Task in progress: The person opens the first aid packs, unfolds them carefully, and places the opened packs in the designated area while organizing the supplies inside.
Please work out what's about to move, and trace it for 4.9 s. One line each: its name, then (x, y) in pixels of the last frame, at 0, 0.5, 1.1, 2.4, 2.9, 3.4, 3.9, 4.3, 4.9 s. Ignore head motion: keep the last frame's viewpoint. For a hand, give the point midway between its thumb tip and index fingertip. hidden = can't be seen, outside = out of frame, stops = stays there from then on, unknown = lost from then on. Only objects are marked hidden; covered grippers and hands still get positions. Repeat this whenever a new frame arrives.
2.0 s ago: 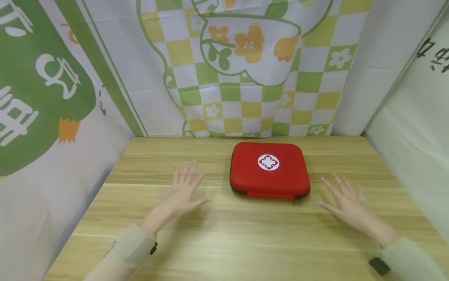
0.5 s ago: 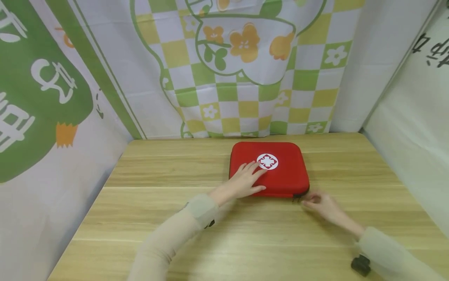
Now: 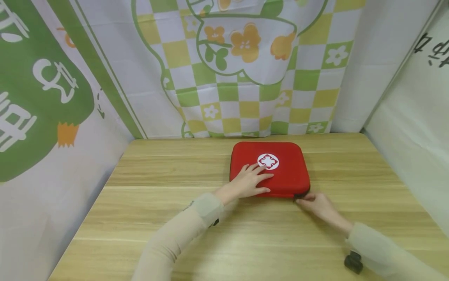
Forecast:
red first aid case: (269, 169) (269, 169) (270, 168) (258, 173) (250, 176) (247, 178) stops
right hand: (300, 202) (300, 201) (304, 201) (297, 206) (272, 218) (260, 221) (257, 222) (274, 214) (293, 197)

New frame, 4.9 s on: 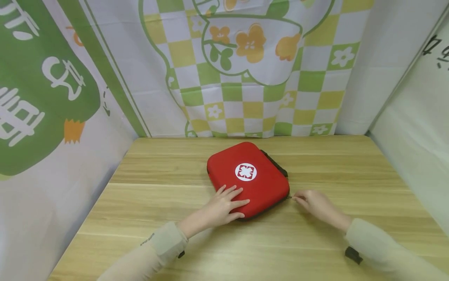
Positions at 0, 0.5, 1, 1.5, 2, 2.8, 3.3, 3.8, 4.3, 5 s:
right hand: (295, 199) (297, 186) (291, 178) (290, 185) (283, 201) (270, 216) (273, 222) (274, 220) (282, 213) (298, 186)

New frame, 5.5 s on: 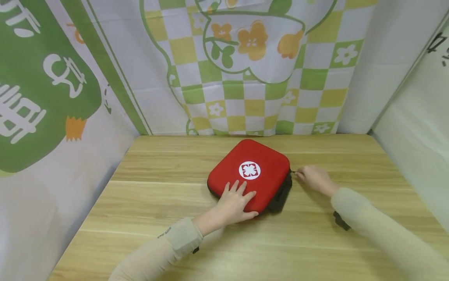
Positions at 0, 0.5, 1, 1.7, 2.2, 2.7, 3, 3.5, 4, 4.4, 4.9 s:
right hand: (299, 176) (300, 183) (299, 197) (284, 215) (280, 217) (279, 216) (280, 216) (284, 213) (294, 204) (296, 186) (297, 173)

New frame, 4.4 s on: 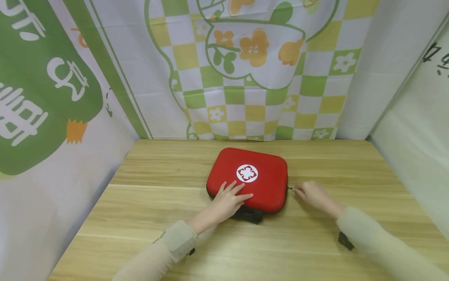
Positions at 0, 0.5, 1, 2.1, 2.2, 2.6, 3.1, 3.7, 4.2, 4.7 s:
left hand: (250, 199) (250, 200) (237, 195) (221, 174) (221, 174) (229, 186) (236, 203) (236, 203) unknown
right hand: (296, 190) (298, 177) (299, 191) (278, 225) (277, 225) (276, 224) (276, 222) (287, 218) (290, 202) (289, 202)

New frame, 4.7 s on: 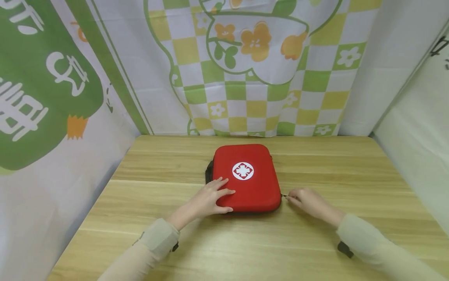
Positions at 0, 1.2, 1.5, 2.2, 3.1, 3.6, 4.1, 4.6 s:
left hand: (236, 200) (214, 203) (214, 203) (216, 203) (217, 202) stops
right hand: (289, 199) (261, 195) (253, 201) (244, 204) (242, 203) (243, 204) (246, 199) (258, 189)

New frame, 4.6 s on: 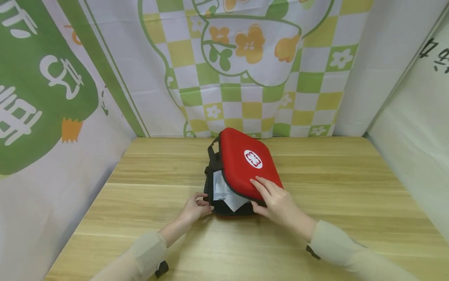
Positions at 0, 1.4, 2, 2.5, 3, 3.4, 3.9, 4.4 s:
red first aid case: (245, 173) (268, 175) (272, 175) (272, 179) (268, 183) (262, 185) (257, 188) (255, 189)
left hand: (214, 201) (214, 201) (214, 201) (210, 199) (203, 199) (197, 199) (191, 200) (189, 200)
right hand: (253, 190) (313, 169) (343, 169) (348, 184) (347, 202) (339, 209) (331, 214) (330, 204)

